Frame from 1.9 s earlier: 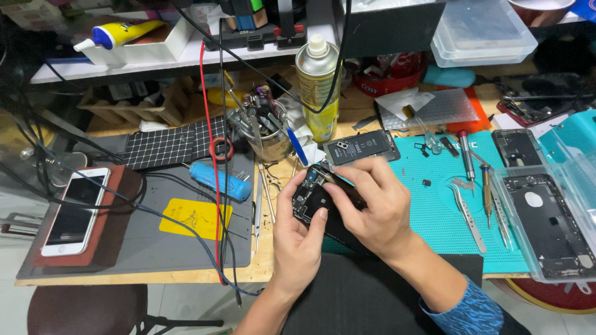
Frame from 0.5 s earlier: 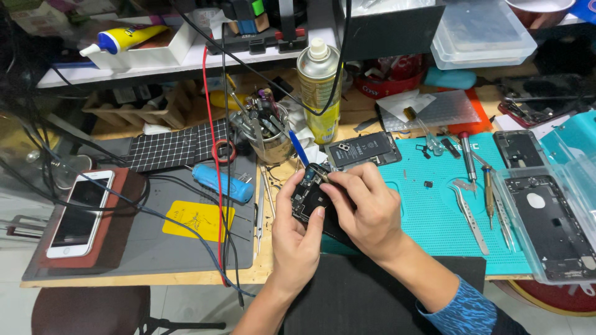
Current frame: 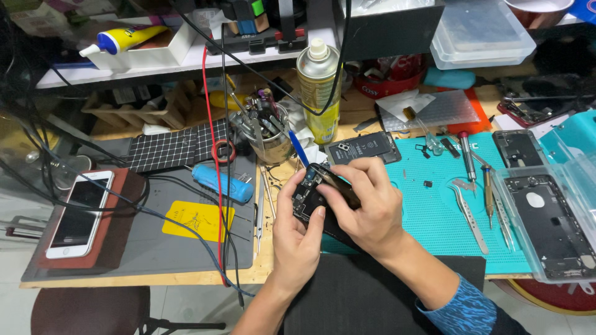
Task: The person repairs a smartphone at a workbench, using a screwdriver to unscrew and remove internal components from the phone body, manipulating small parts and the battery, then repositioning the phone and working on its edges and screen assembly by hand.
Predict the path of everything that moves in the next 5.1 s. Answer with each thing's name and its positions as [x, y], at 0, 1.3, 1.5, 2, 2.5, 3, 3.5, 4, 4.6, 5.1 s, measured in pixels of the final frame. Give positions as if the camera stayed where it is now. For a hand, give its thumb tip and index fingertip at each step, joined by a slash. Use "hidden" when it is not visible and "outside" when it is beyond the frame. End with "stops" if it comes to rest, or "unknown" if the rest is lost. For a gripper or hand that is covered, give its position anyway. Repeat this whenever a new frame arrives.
opened black smartphone body: [330, 210] [330, 211] [329, 211] [329, 211] [325, 213] [325, 213] [333, 217] [342, 220] [362, 240] [363, 244]
thin brass precision screwdriver: [341, 181] [339, 180] [339, 178] [338, 180] [338, 190] [338, 191] [354, 193] [387, 201] [403, 189] [404, 189]
left hand: [321, 211]/[302, 172] [321, 210]/[302, 170] [323, 209]/[302, 170] [320, 211]/[298, 173] [317, 212]/[293, 174] [317, 212]/[290, 174] [321, 210]/[303, 172] [321, 207]/[309, 174] [324, 213]/[325, 178] [322, 214]/[334, 181]
right hand: [326, 185]/[336, 171] [325, 186]/[335, 168] [328, 180]/[335, 165] [325, 181]/[334, 168] [324, 187]/[327, 178] [324, 187]/[325, 177] [336, 191]/[339, 182] [370, 201]/[371, 190] [388, 186]/[388, 174] [389, 187]/[389, 172]

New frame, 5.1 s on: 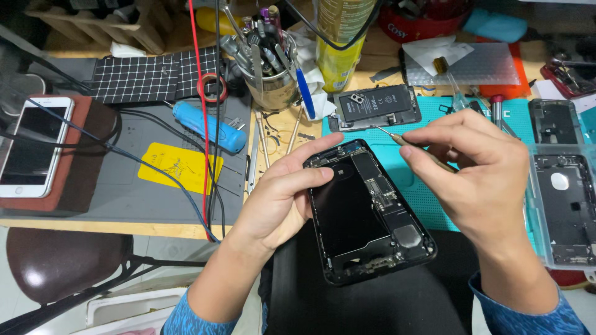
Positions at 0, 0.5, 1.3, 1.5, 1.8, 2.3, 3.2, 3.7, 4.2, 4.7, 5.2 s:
thin brass precision screwdriver: [425, 154] [425, 154] [380, 159] [380, 168] [380, 169] [376, 169] stops
left hand: [326, 173]/[342, 137] [333, 174]/[339, 135] [335, 181]/[339, 159] [337, 187]/[341, 165] stops
right hand: [408, 150]/[411, 132] [404, 150]/[399, 132] [370, 161]/[371, 152] [370, 171]/[370, 163] [373, 175]/[371, 165] [370, 176]/[369, 166] [367, 175]/[364, 166] stops

